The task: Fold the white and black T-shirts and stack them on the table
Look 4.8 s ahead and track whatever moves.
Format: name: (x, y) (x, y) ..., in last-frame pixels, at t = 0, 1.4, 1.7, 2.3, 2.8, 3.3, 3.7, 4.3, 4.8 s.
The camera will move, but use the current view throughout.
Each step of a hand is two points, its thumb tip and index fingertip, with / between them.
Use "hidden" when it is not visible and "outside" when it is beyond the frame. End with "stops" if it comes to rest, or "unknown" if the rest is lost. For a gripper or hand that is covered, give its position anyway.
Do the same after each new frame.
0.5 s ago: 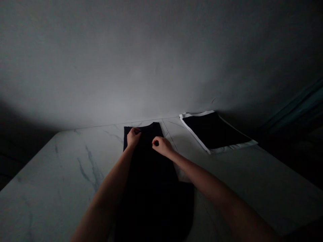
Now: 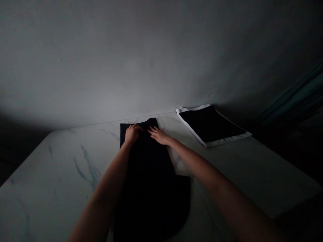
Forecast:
black T-shirt: (147, 176) (150, 187) (149, 181) (148, 174) (149, 176) (148, 175) (148, 176) (153, 198) (143, 155)
left hand: (137, 130)/(143, 131) outside/(193, 225) unknown
right hand: (151, 136)/(147, 131) (183, 216)/(177, 213) (186, 233)/(181, 224) (157, 158)/(154, 147) (178, 212)/(165, 189) (197, 227)/(180, 224) (191, 210)/(175, 213) outside (154, 129)/(154, 127)

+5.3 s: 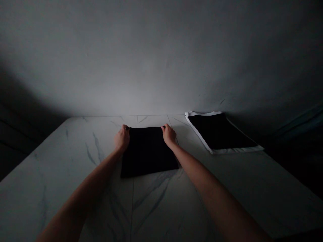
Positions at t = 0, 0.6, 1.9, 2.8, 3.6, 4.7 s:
left hand: (128, 130)/(127, 128) (142, 139)/(135, 130) (123, 174)/(121, 173) (134, 167)/(134, 155) (128, 131)/(125, 131) (131, 150)/(129, 146)
right hand: (162, 127)/(163, 127) (153, 137)/(156, 129) (181, 165)/(181, 171) (165, 160)/(167, 149) (162, 129)/(161, 128) unknown

